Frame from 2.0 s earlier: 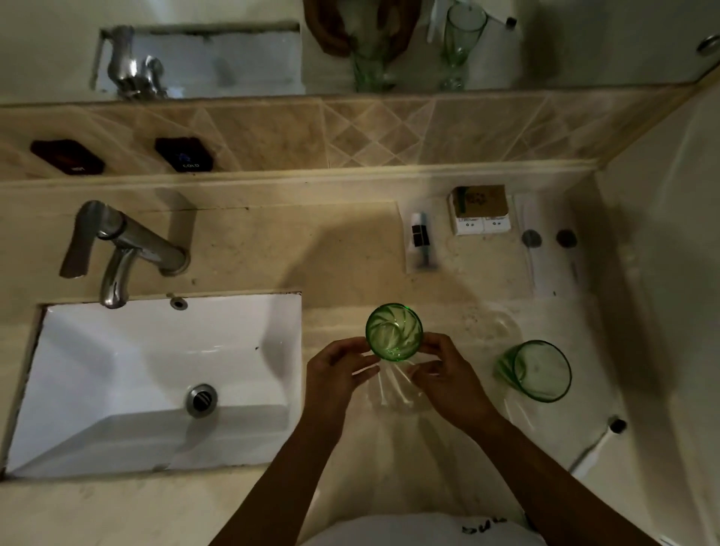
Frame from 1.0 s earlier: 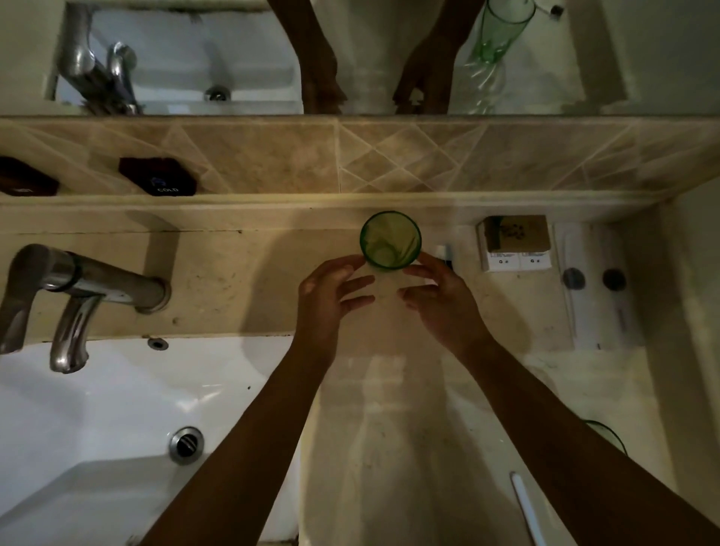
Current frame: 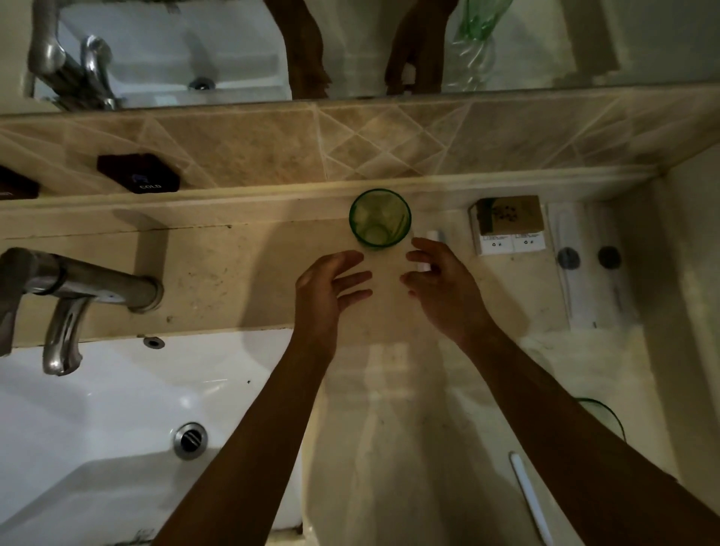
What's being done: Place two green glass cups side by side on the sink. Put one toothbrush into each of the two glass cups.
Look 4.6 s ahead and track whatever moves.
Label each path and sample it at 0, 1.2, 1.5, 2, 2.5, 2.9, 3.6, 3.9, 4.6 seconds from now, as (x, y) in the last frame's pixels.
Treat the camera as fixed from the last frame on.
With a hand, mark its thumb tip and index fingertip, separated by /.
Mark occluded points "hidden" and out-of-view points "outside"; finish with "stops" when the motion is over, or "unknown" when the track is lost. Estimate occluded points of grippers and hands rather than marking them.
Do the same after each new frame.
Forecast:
green glass cup: (600, 419) (499, 400) (379, 345) (293, 257) (290, 236) (290, 227) stops
white toothbrush with black bristles: (642, 509) (642, 509) (642, 509) (642, 509) (642, 509) (642, 509) (642, 509) (642, 509) (627, 525)
left hand: (339, 265)/(359, 261) (467, 407)/(476, 396) (349, 369)/(350, 339) (258, 272)/(260, 248) (260, 247)/(266, 223) (267, 244)/(266, 215) (280, 263)/(264, 250) (346, 353)/(324, 318) (394, 404)/(378, 355)
right hand: (406, 281)/(409, 249) (539, 411)/(516, 391) (403, 351)/(397, 334) (298, 274)/(308, 250) (295, 257)/(295, 232) (298, 252)/(296, 224) (329, 290)/(334, 269) (412, 376)/(407, 363) (639, 528)/(640, 529)

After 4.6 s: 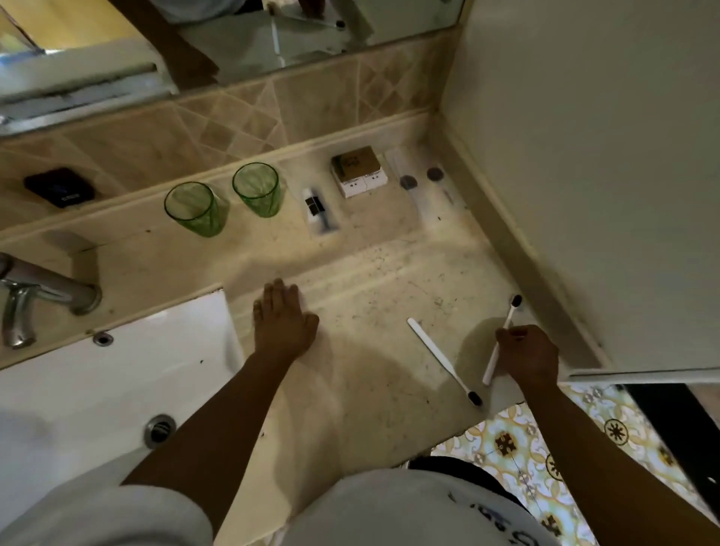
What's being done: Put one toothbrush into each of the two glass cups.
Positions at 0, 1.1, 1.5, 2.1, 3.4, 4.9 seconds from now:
white toothbrush with black bristles: (502, 340) (288, 140) (264, 152) (264, 157) (264, 151) (264, 151)
white toothbrush with black bristles: (444, 361) (444, 361) (444, 361) (444, 361) (444, 361) (336, 301)
left hand: (311, 315)/(291, 286) (267, 264)/(240, 250) (268, 266)/(241, 253) (269, 266)/(241, 253) (267, 265)/(240, 251) (267, 262)/(238, 247)
right hand: (501, 331)/(508, 337) (292, 139)/(292, 143) (265, 150)/(268, 155) (264, 156)/(267, 161) (358, 264)/(355, 265) (322, 306)/(324, 304)

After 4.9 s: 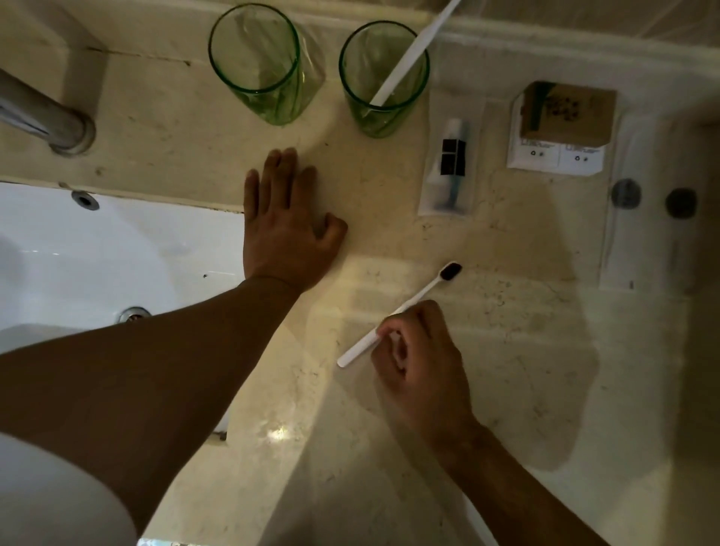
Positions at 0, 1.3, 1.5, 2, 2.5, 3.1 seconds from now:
white toothbrush with black bristles: (399, 315) outside outside outside outside (289, 1)
right hand: (378, 336)/(382, 331) outside outside (251, 8)/(264, 35) outside/(292, 23) outside/(316, 35)

